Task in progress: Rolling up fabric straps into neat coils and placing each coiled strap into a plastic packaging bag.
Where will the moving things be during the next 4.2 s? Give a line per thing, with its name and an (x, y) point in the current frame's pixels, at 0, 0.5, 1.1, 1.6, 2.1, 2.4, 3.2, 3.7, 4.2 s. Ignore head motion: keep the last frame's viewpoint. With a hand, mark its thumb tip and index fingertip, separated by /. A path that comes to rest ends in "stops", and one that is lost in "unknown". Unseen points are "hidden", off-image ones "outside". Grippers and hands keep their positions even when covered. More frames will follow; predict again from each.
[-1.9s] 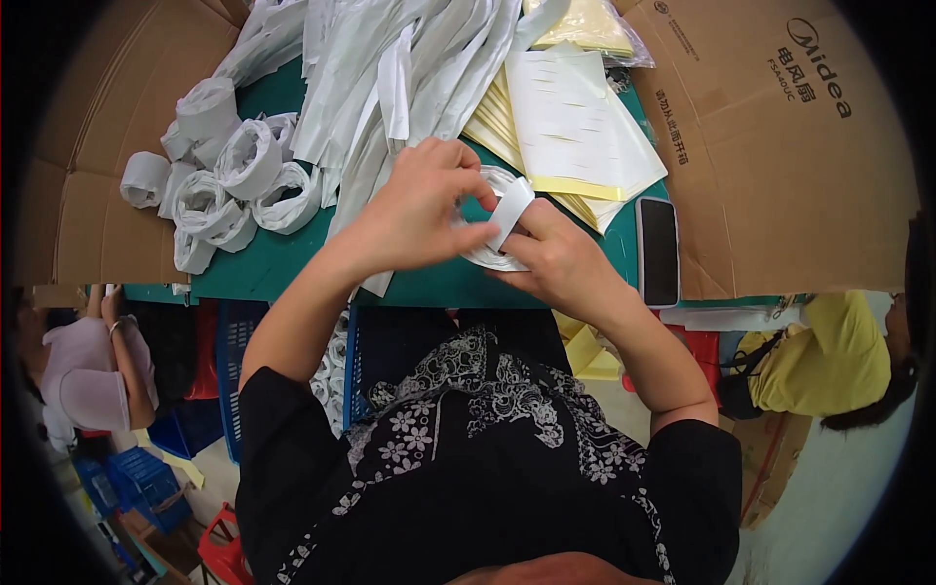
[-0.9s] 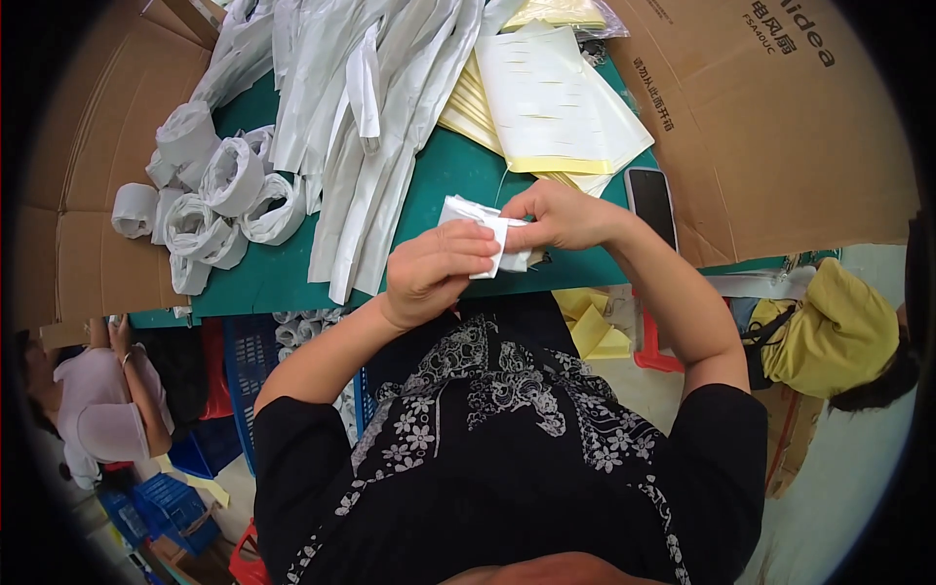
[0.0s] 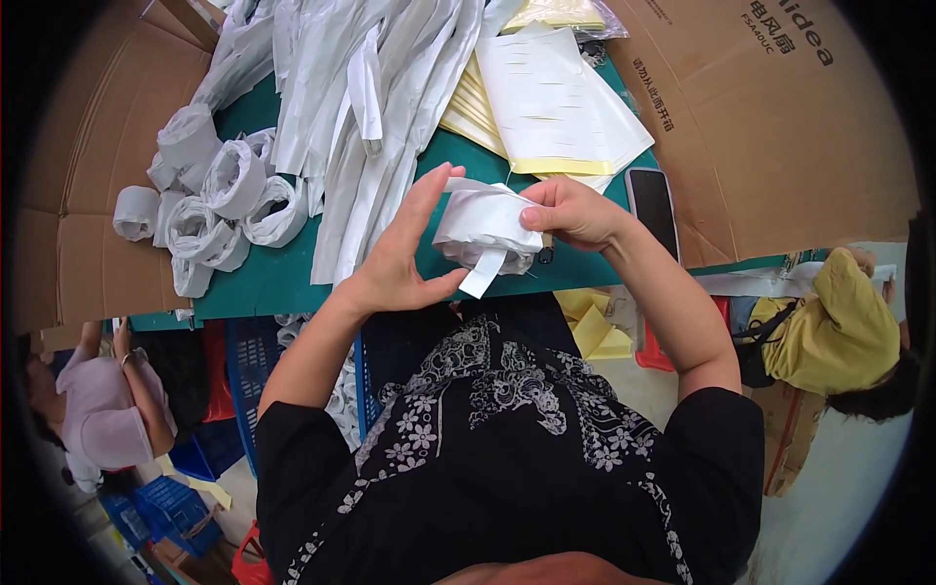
white fabric strap with metal clasp: (487, 227) (494, 234) (480, 243) (484, 257) (491, 259) (469, 240) (471, 228) (325, 161) (167, 187)
white adhesive label strip: (484, 271) (495, 265) (508, 199) (483, 209) (478, 276) hidden hidden hidden hidden
left hand: (466, 276)/(456, 172) (477, 297)/(499, 233) (499, 254)/(489, 210) (482, 265)/(487, 239) (471, 269)/(495, 242) (470, 275)/(489, 270) (452, 239)/(444, 238) (315, 169)/(311, 134) (177, 153)/(170, 138)
right hand: (515, 216)/(504, 225) (524, 202)/(510, 215) (501, 271)/(494, 253) (500, 277)/(494, 258) (498, 262)/(498, 259) (499, 227)/(484, 239) (479, 221)/(479, 235) (485, 181)/(443, 189) (455, 135)/(470, 155)

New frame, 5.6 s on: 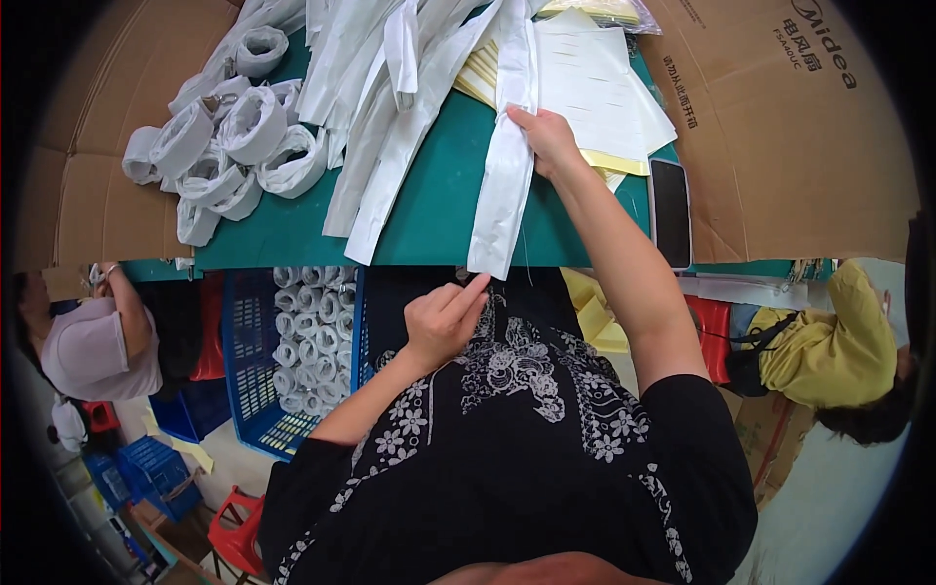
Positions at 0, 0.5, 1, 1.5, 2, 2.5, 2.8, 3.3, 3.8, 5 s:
white fabric strap with metal clasp: (509, 154) (509, 154) (508, 156) (510, 156) (502, 156) (503, 152) (502, 156) (497, 151) (518, 95) (534, 213)
left hand: (480, 294)/(483, 276) (476, 300)/(478, 273) (473, 300)/(472, 270) (490, 292)/(490, 256) (478, 294)/(468, 262) (467, 275)/(465, 278) (475, 305)/(474, 307) (469, 276)/(490, 261) (443, 281)/(467, 270) (530, 201)/(513, 203)
right hand: (507, 110)/(504, 117) (507, 109)/(505, 116) (507, 110)/(505, 117) (506, 111)/(504, 119) (503, 113)/(505, 121) (504, 106)/(507, 120) (512, 99)/(509, 111) (492, 108)/(486, 111) outside (552, 196)/(537, 192)

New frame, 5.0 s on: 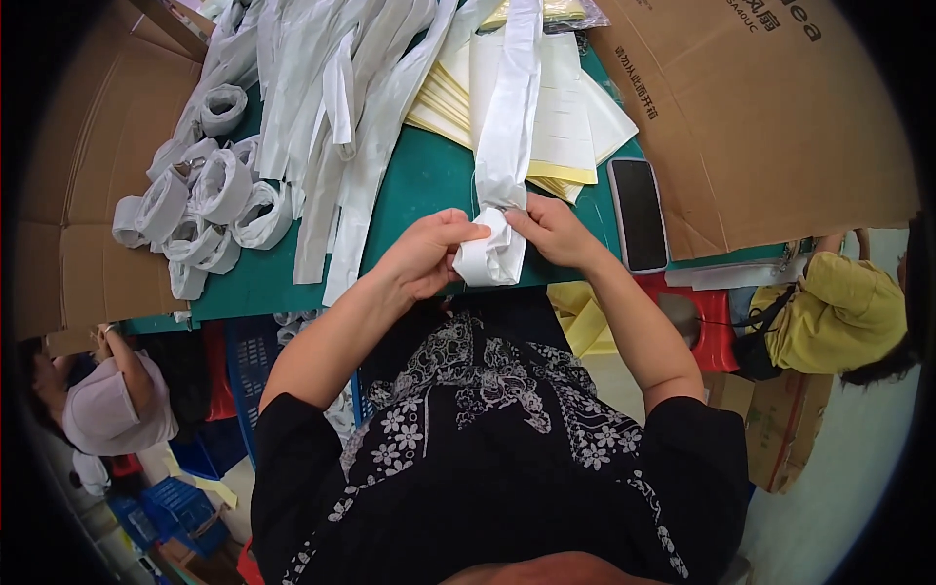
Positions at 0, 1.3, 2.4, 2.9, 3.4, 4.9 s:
white fabric strap with metal clasp: (494, 234) (489, 227) (498, 222) (498, 230) (513, 255) (553, 293)
left hand: (483, 226)/(467, 230) (481, 221)/(485, 229) (489, 193)/(498, 212) (489, 239)/(499, 249) (496, 234)/(509, 241) (555, 151)/(536, 146)
right hand: (507, 216)/(494, 213) (496, 240)/(487, 216) (498, 225)/(490, 205) (507, 217)/(502, 176) (516, 230)/(513, 204) (593, 317)/(589, 306)

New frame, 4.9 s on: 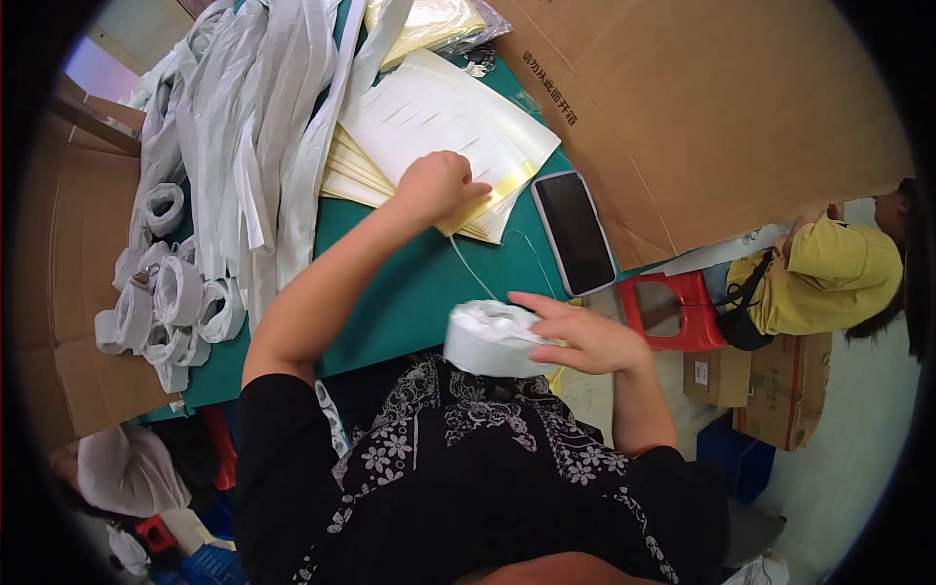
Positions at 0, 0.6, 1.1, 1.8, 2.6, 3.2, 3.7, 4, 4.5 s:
white fabric strap with metal clasp: (494, 339) (531, 106) (521, 115) (517, 117) (372, 229) (349, 266) (340, 275) (350, 265) (334, 245)
white adhesive label strip: hidden (487, 178) (472, 188) (441, 202) (413, 267) (382, 295) (376, 291) (356, 298) hidden
left hand: (479, 187)/(460, 185) (465, 204)/(462, 180) (455, 199)/(465, 182) (446, 187)/(441, 180) (398, 281)/(403, 282) (396, 298)/(390, 314) (391, 292)/(393, 297) (378, 300)/(373, 298) (379, 299)/(376, 269)
right hand: (538, 358)/(535, 344) (561, 136)/(537, 123) (549, 140)/(528, 129) (546, 142)/(523, 128) (434, 238)/(426, 216) (402, 290)/(390, 254) (386, 303)/(384, 256) (401, 265)/(398, 263) (383, 286)/(384, 265)

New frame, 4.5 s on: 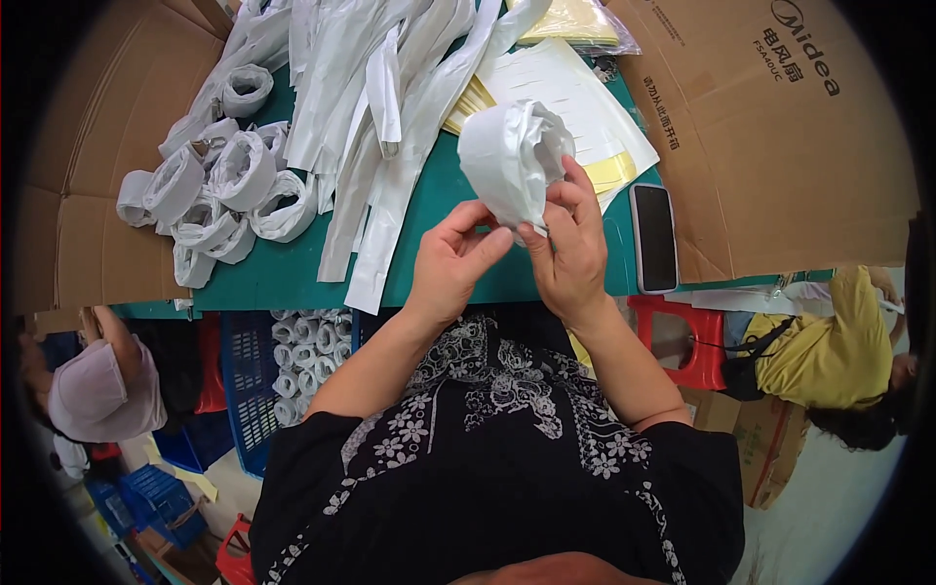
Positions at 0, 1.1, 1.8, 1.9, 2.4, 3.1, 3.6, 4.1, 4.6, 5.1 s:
white fabric strap with metal clasp: (513, 161) (488, 224) (492, 267) (493, 265) (473, 250) (240, 85) (168, 135) stops
white fabric strap with metal clasp: (398, 164) (398, 164) (398, 164) (398, 164) (398, 164) (398, 164) (398, 164) (465, 166) (464, 178) (465, 177)
white adhesive label strip: hidden (488, 206) (478, 259) hidden hidden hidden hidden hidden hidden hidden
left hand: (506, 233)/(505, 206) (489, 241)/(467, 214) (485, 270)/(485, 248) (487, 280)/(485, 252) (478, 287)/(477, 262) (238, 87)/(234, 64) (263, 116)/(263, 108) (436, 241)/(425, 229) (443, 323)/(430, 322) (441, 318)/(429, 317)
right hand: (522, 220)/(532, 201) (499, 251)/(508, 230) (498, 242)/(491, 246) (496, 240)/(489, 250) (489, 217)/(479, 233) (487, 181)/(471, 170) (424, 136)/(448, 154) (461, 154)/(462, 162) (467, 150)/(469, 155) (490, 127)/(476, 140)

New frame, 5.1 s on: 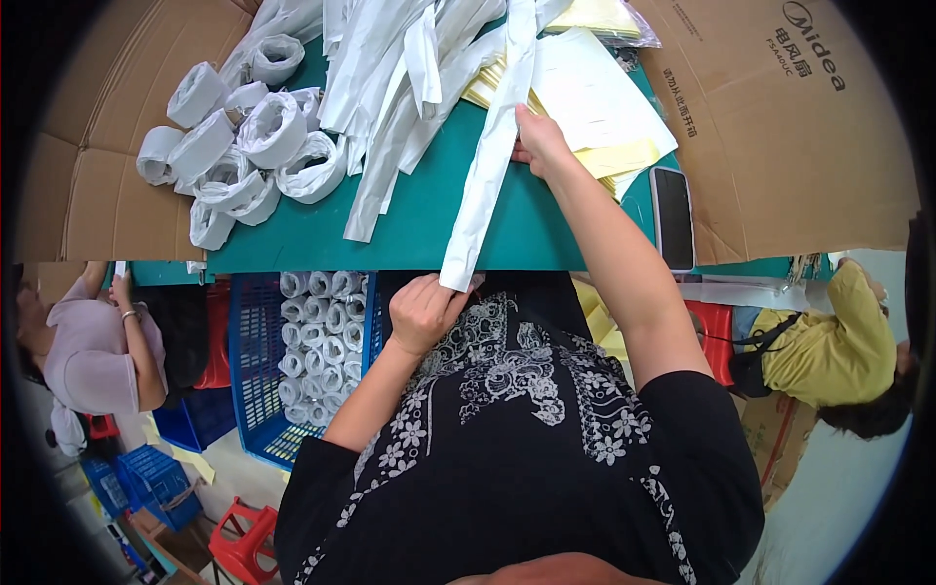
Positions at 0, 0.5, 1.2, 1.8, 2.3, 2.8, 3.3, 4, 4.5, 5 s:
white fabric strap with metal clasp: (494, 149) (493, 149) (499, 157) (515, 171) (517, 158) (486, 181) (487, 223) (488, 227) (519, 213) (500, 203)
left hand: (465, 286)/(453, 283) (455, 293)/(454, 289) (460, 254)/(484, 238) (498, 277)/(511, 257) (428, 245)/(409, 224) (455, 276)/(475, 262) (481, 210)/(491, 224) (480, 183)/(500, 218) (490, 254)/(500, 230) (495, 219)/(484, 223)
right hand: (518, 105)/(504, 118) (486, 144)/(488, 135) (491, 165)/(487, 164) (495, 194)/(491, 189) (524, 166)/(488, 160) (473, 179)/(467, 172) (500, 174)/(484, 182) (495, 231)/(494, 217) (510, 210)/(494, 211) (509, 211)/(500, 174)

